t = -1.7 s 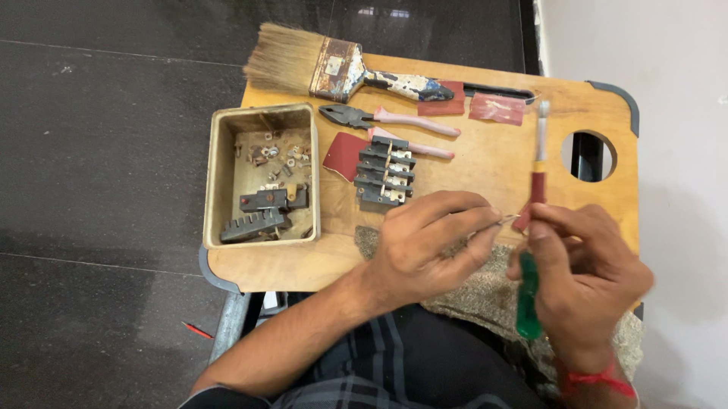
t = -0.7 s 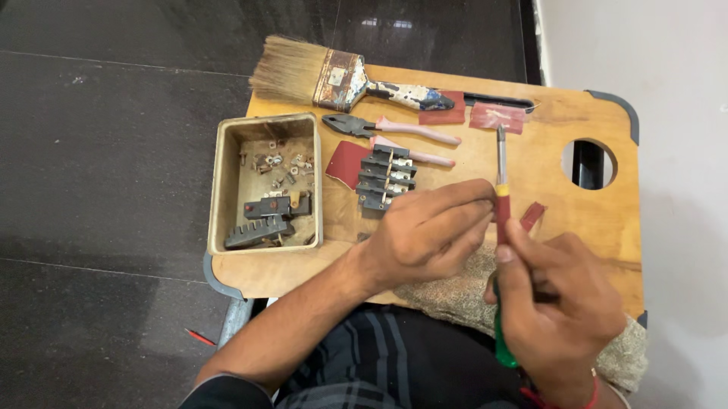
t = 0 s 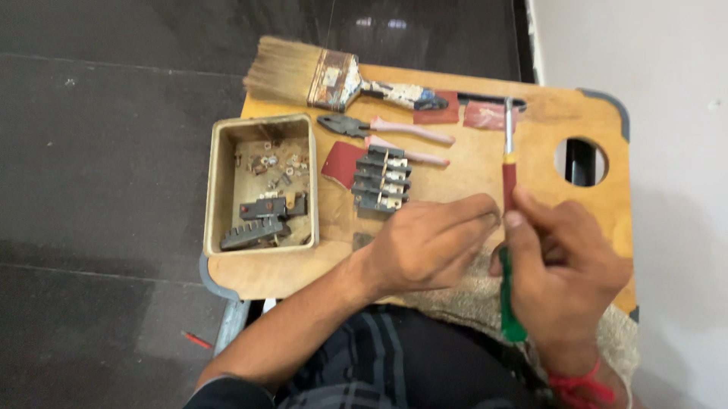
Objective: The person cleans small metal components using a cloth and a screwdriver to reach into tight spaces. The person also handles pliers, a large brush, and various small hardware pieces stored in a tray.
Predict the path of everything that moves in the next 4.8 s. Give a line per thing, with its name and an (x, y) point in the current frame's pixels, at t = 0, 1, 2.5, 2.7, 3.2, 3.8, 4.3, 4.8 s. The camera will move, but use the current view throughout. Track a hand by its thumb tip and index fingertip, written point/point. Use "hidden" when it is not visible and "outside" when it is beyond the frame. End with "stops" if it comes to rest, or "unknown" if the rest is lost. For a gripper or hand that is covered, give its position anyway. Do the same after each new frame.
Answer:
green-handled screwdriver with red-wrapped shaft: (511, 214) (496, 232) (484, 231) (519, 221) (493, 228) (489, 242) (510, 220) (539, 250)
small metal contact strip: hidden hidden (486, 207) (491, 219) hidden hidden (500, 234) (489, 230)
left hand: (474, 233)/(485, 221) (469, 223)/(479, 220) (477, 211)/(476, 203) (482, 222)/(482, 215) (474, 210)/(480, 206) (474, 206)/(474, 208) (470, 223)/(491, 224) (477, 223)/(486, 219)
right hand: (513, 213)/(519, 195) (502, 236)/(501, 221) (488, 238)/(488, 214) (524, 217)/(522, 190) (501, 238)/(506, 224) (491, 253)/(498, 234) (516, 227)/(519, 205) (549, 258)/(548, 238)

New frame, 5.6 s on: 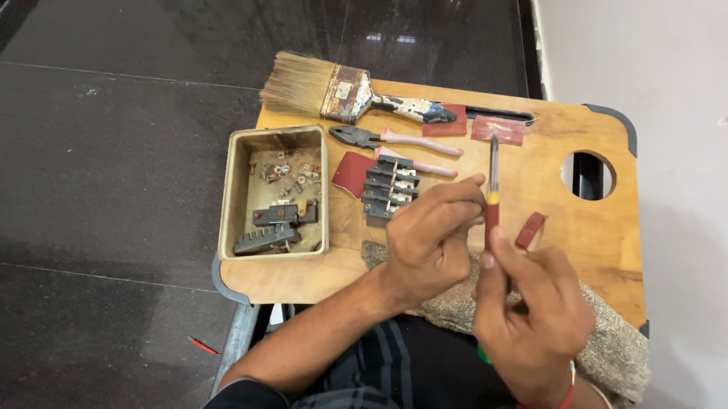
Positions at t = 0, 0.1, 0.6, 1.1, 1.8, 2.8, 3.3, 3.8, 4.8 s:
green-handled screwdriver with red-wrapped shaft: (491, 244) (497, 237) (498, 240) (503, 230) (513, 211) (522, 237) (545, 226) (514, 252) (508, 231)
small metal contact strip: (491, 222) (491, 221) (490, 214) (491, 223) hidden hidden (522, 261) hidden hidden
left hand: (465, 211)/(473, 210) (463, 214)/(484, 217) (477, 213)/(479, 213) (482, 218)/(484, 221) (486, 227)/(497, 233) (508, 251)/(518, 214) (510, 263)/(508, 253) (493, 218)/(497, 217) (496, 201)/(500, 200)
right hand: (493, 254)/(501, 232) (499, 244)/(503, 225) (502, 250)/(505, 231) (506, 241)/(513, 224) (521, 219)/(521, 200) (532, 248)/(536, 219) (554, 244)/(561, 215) (520, 264)/(531, 242) (511, 238)/(520, 225)

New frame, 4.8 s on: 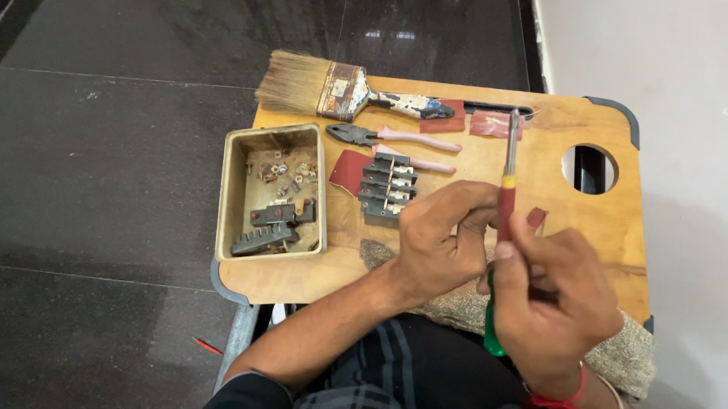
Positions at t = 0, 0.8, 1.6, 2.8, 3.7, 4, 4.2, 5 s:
green-handled screwdriver with red-wrapped shaft: (504, 229) (501, 234) (503, 225) (513, 222) (504, 220) (504, 221) (504, 210) (505, 229)
left hand: (492, 200)/(496, 198) (487, 202)/(495, 200) (490, 199)/(493, 197) (497, 208)/(509, 203) (489, 192)/(500, 185) (491, 188)/(499, 182) (493, 189)/(498, 185) (486, 196)/(496, 189)
right hand: (508, 236)/(516, 223) (504, 243)/(510, 229) (506, 230)/(509, 216) (520, 230)/(530, 214) (506, 225)/(511, 209) (505, 233)/(511, 209) (512, 216)/(518, 184) (507, 238)/(513, 217)

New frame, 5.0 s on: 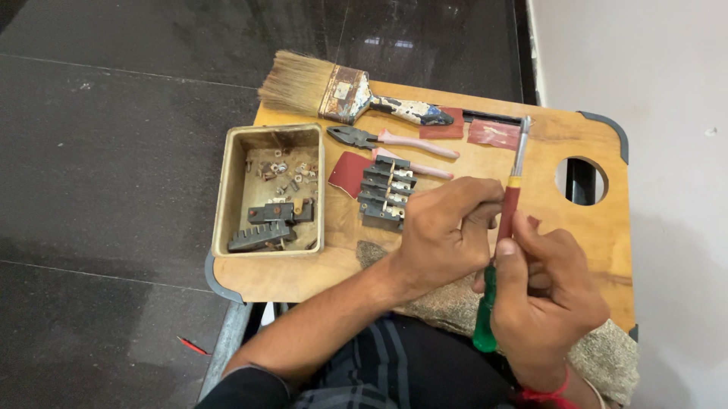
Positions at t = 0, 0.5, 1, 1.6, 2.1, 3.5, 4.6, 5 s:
green-handled screwdriver with red-wrapped shaft: (505, 231) (504, 230) (546, 221) (514, 219) (513, 218) (511, 223) (521, 217) (527, 210)
left hand: (487, 198)/(498, 192) (488, 203)/(501, 196) (500, 211)/(503, 207) (499, 206)/(497, 197) (494, 203)/(500, 194) (494, 209)/(504, 205) (505, 208)/(510, 202) (497, 208)/(508, 204)
right hand: (506, 240)/(512, 220) (504, 240)/(510, 224) (553, 228)/(554, 197) (516, 221)/(528, 204) (514, 225)/(524, 207) (514, 232)/(524, 215) (522, 220)/(533, 200) (532, 219)/(540, 204)

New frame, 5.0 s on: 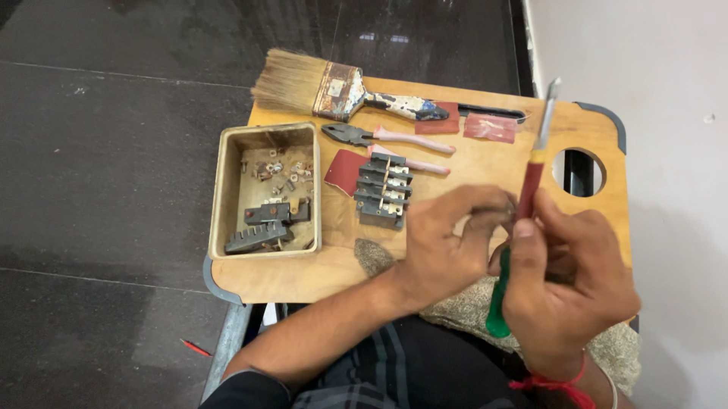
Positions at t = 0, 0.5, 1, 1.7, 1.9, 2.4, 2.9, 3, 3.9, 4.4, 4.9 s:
green-handled screwdriver with red-wrapped shaft: (526, 207) (538, 208) (540, 201) (509, 212) (513, 211) (514, 217) (515, 216) (529, 204) (552, 164) (491, 171) (497, 174)
small metal contact strip: (515, 210) (521, 210) (519, 202) (506, 195) (503, 193) (507, 200) (511, 207) (512, 208) (506, 216) (466, 210) (456, 217)
left hand: (495, 206)/(506, 201) (509, 206)/(514, 198) (510, 200)/(516, 193) (492, 196)/(502, 189) (494, 196)/(499, 188) (498, 197)/(504, 190) (498, 200)/(507, 190) (500, 200)/(509, 191) (498, 213)/(498, 217) (464, 212)/(463, 203) (451, 221)/(451, 213)
right hand: (530, 216)/(539, 201) (540, 217)/(553, 193) (537, 208)/(547, 192) (513, 215)/(522, 198) (515, 217)/(527, 196) (520, 223)/(532, 200) (523, 221)/(530, 199) (527, 219)/(533, 198) (550, 153)/(545, 133) (490, 173)/(486, 155) (514, 181)/(523, 158)

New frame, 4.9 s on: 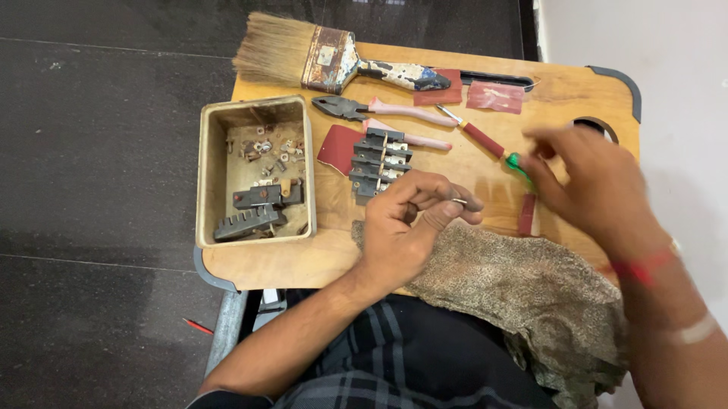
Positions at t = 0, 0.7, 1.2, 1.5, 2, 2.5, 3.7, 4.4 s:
small metal contact strip: (458, 201) (484, 216) (481, 228) (479, 237) (475, 253) hidden hidden (486, 229)
gray-brown cloth rag: (518, 284) (551, 262) (532, 264) (526, 274) (551, 262) (524, 261) (511, 276) (502, 284)
left hand: (453, 205)/(453, 196) (477, 219)/(475, 189) (496, 237)/(502, 208) (500, 253)/(502, 249) (413, 193)/(490, 227) (519, 251)/(505, 241) (479, 231)/(479, 230) (473, 231)/(479, 225)
right hand: (520, 160)/(530, 134) (598, 236)/(594, 212) (538, 227)/(521, 209) (531, 226)/(527, 227) (585, 197)/(538, 209) (569, 212)/(522, 183) (499, 241)/(495, 229) (496, 249)/(505, 222)

